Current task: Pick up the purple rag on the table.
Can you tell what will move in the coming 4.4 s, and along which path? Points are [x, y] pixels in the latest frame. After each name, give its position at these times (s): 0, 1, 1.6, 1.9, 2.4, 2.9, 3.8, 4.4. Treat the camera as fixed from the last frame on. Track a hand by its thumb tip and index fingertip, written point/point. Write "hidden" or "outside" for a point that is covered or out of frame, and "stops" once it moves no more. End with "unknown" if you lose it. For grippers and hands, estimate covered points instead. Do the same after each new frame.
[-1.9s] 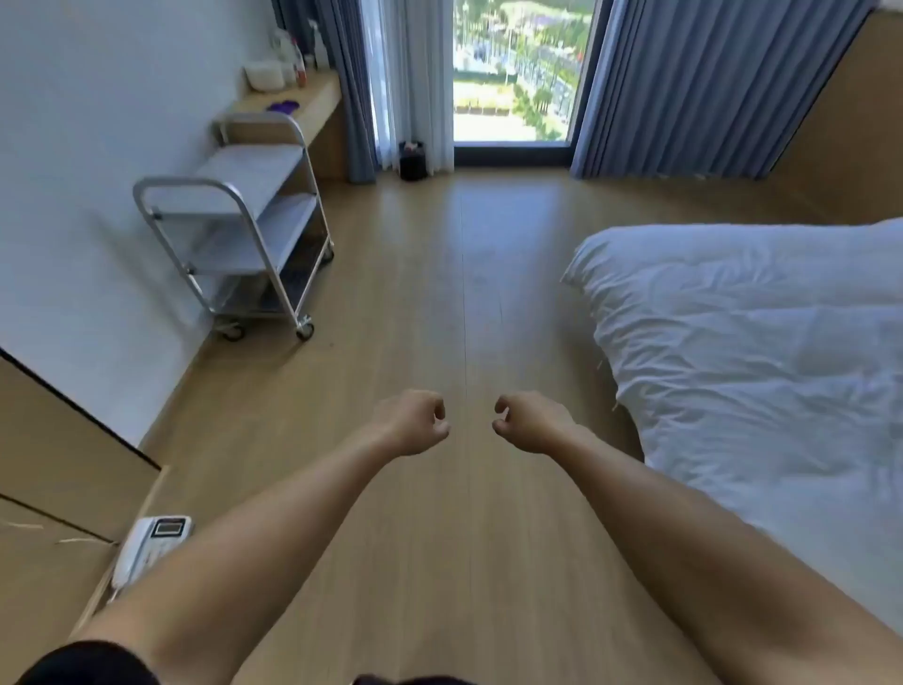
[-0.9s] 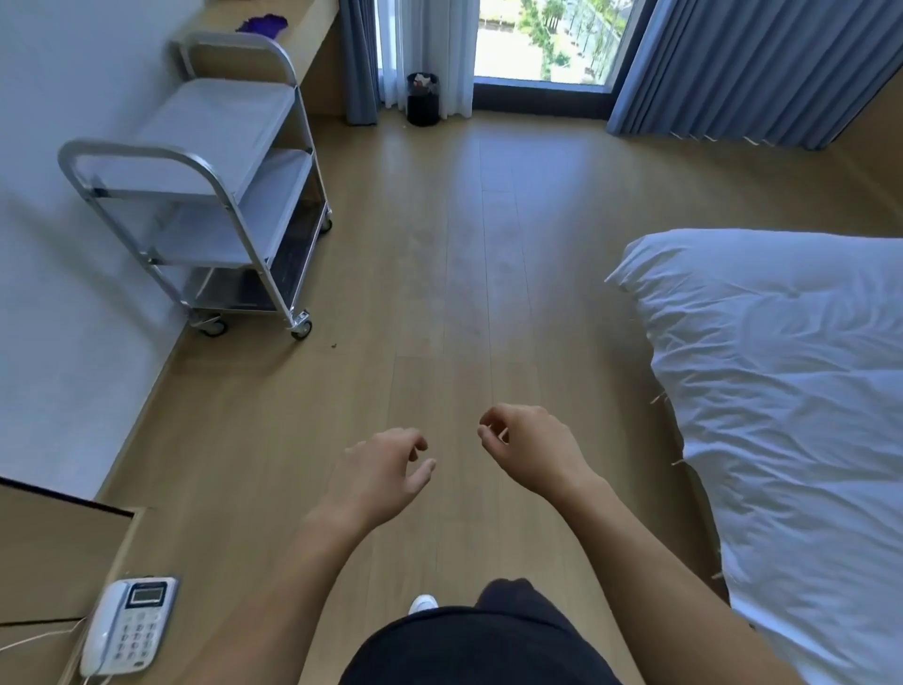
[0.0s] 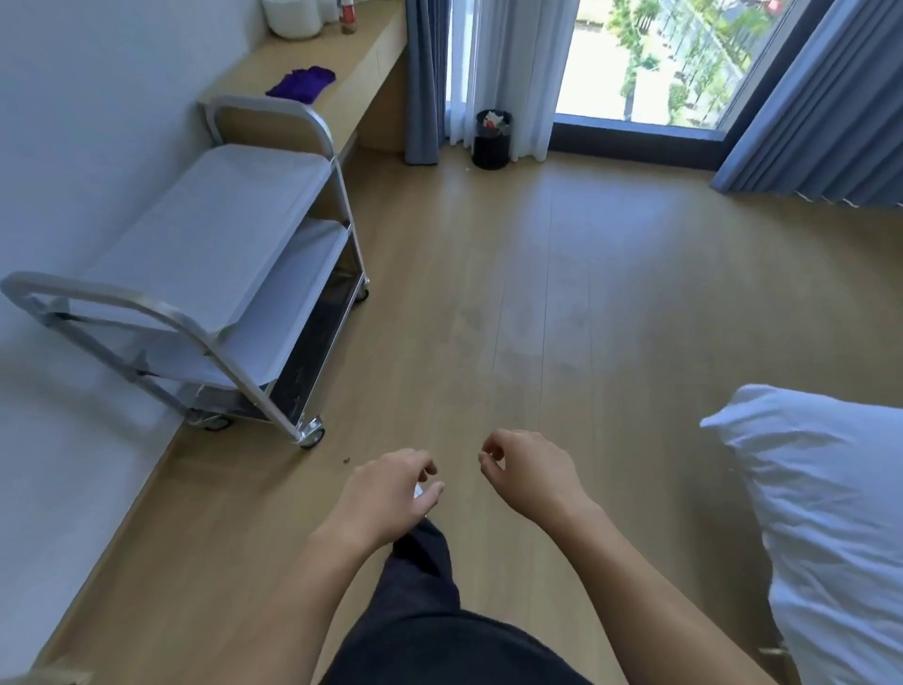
purple rag: [302, 85] [302, 85] [302, 85] [302, 85] [297, 85] [298, 102] [293, 55] [290, 59]
left hand: [445, 479]/[438, 470] [400, 147]/[398, 153] [343, 70]/[342, 77] [313, 51]/[310, 58] [290, 67]/[288, 73] [298, 72]/[287, 79] [276, 36]/[272, 39] [279, 45]/[264, 39]
right hand: [484, 451]/[485, 451] [424, 144]/[425, 153] [364, 71]/[366, 79] [329, 44]/[331, 52] [294, 69]/[285, 66] [298, 84]/[293, 87] [288, 34]/[278, 30] [297, 44]/[276, 47]

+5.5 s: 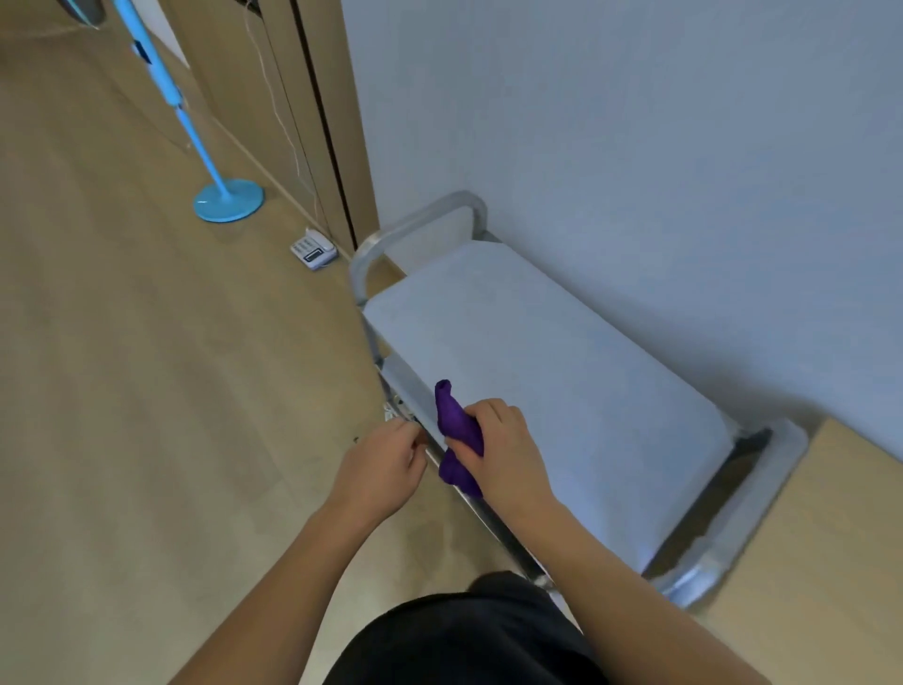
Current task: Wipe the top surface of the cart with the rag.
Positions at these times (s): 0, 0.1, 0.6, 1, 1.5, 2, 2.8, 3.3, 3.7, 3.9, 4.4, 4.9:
purple rag: [459, 436] [450, 420] [427, 330] [430, 328] [419, 338] [443, 347] [468, 341] [505, 281] [477, 297] [517, 270] [481, 308] [486, 346]
left hand: [421, 439]/[423, 444] [415, 416]/[417, 423] [390, 308]/[390, 316] [376, 295]/[382, 295] [348, 321]/[360, 319] [383, 317]/[399, 310] [402, 315]/[417, 303] [415, 302]/[427, 297] [420, 297]/[432, 292] [423, 295]/[435, 291] [424, 290]/[436, 276] [425, 305]/[440, 297]
right hand: [449, 437]/[461, 419] [440, 417]/[452, 400] [422, 316]/[433, 309] [405, 315]/[423, 299] [393, 331]/[406, 309] [422, 329]/[435, 318] [437, 315]/[449, 312] [482, 261]/[492, 255] [456, 281]/[461, 271] [496, 252]/[503, 245] [461, 288]/[470, 279] [463, 319]/[477, 311]

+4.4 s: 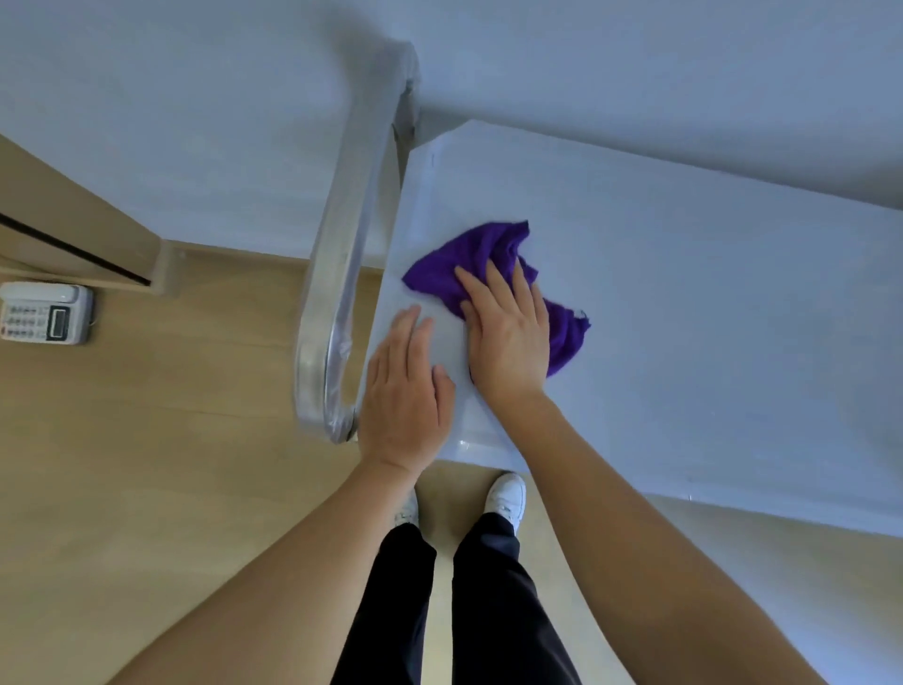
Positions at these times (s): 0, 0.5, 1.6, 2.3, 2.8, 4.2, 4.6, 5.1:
purple rag: [494, 291] [557, 354] [521, 306] [600, 241] [544, 230] [607, 388] [782, 426] [812, 417]
left hand: [430, 364]/[421, 318] [454, 388]/[454, 347] [459, 400]/[463, 351] [465, 395]/[465, 349] [464, 388]/[466, 342] [535, 411]/[543, 359] [604, 427]/[600, 380] [607, 423]/[599, 377]
right hand: [474, 303]/[471, 272] [537, 363]/[540, 328] [495, 320]/[498, 282] [579, 235]/[593, 203] [530, 235]/[530, 201] [585, 398]/[597, 350] [769, 425]/[782, 392] [793, 414]/[803, 383]

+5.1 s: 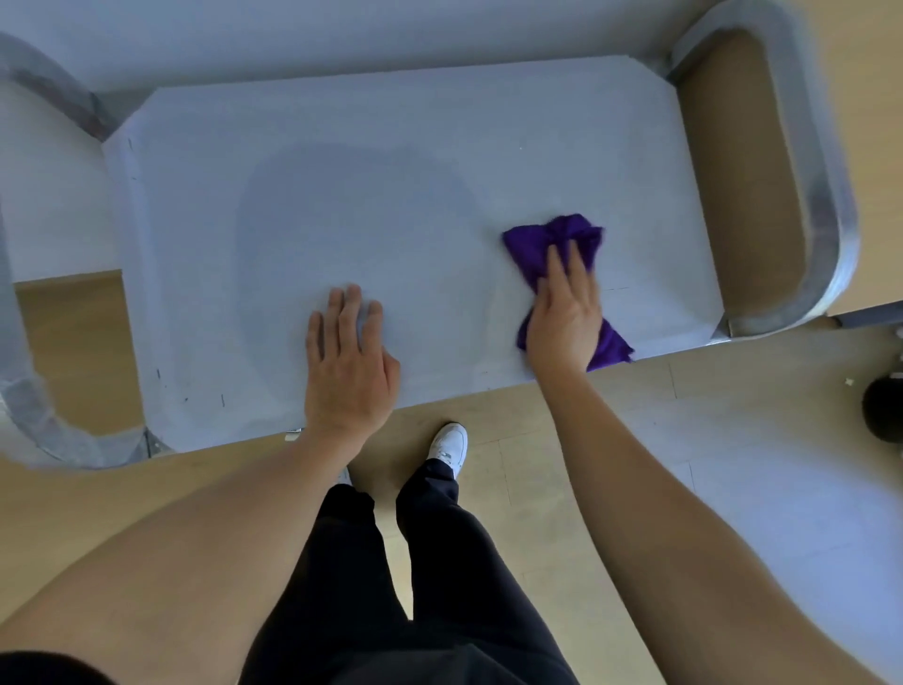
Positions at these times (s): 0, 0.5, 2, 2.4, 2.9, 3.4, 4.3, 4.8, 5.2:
purple rag: [563, 285] [527, 278] [657, 257] [601, 250] [553, 271] [439, 277] [509, 195] [514, 158] [399, 140]
left hand: [373, 348]/[365, 307] [374, 344]/[365, 303] [504, 318]/[501, 286] [504, 316]/[504, 286] [478, 313]/[488, 275] [354, 295]/[360, 261] stops
right hand: [547, 288]/[552, 257] [527, 301]/[514, 257] [641, 247]/[643, 220] [586, 251]/[583, 225] [536, 271]/[535, 244] [416, 284]/[412, 249] [491, 187]/[494, 158] [501, 151]/[504, 125] [380, 143]/[374, 117]

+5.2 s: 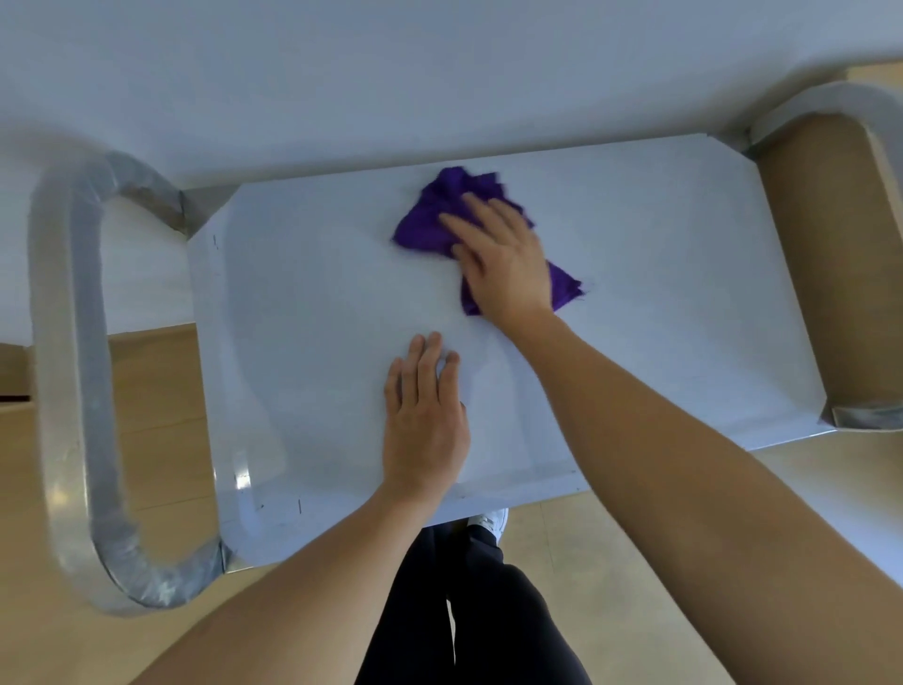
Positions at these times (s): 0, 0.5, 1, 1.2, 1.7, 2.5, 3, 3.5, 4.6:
purple rag: [481, 237] [449, 236] [611, 262] [638, 268] [714, 244] [631, 196] [645, 196] [637, 200] [770, 346]
left hand: [440, 394]/[444, 357] [438, 393]/[442, 356] [435, 396]/[438, 363] [514, 366]/[519, 330] [591, 332]/[587, 299] [592, 327]/[589, 295] stops
right hand: [463, 241]/[456, 214] [425, 245]/[415, 218] [595, 264]/[591, 234] [624, 266]/[622, 237] [692, 230]/[699, 204] [620, 197]/[611, 173] [632, 199]/[623, 174] [623, 210]/[613, 182] [758, 337]/[770, 310]

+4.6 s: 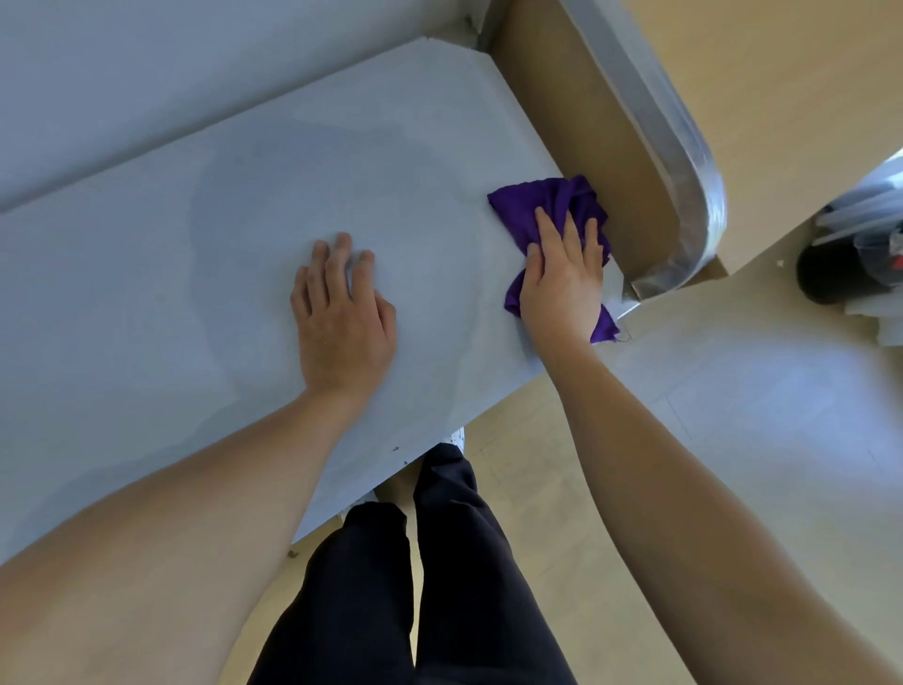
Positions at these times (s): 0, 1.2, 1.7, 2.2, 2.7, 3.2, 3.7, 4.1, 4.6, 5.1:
purple rag: [556, 250] [385, 162] [367, 168] [143, 242] outside outside [78, 562] [207, 479] [388, 354] [407, 357]
left hand: [364, 293]/[357, 261] [362, 293]/[354, 256] [169, 425]/[139, 392] [121, 442]/[98, 406] [70, 481]/[67, 440] outside outside [175, 604]/[152, 558] [323, 499]/[319, 456] [314, 525]/[308, 493]
right hand: [540, 246]/[545, 213] [365, 168]/[356, 130] [340, 165]/[335, 125] [111, 251]/[94, 209] outside outside [99, 597]/[20, 577] [203, 502]/[163, 471] [382, 373]/[358, 340] [410, 372]/[373, 343]

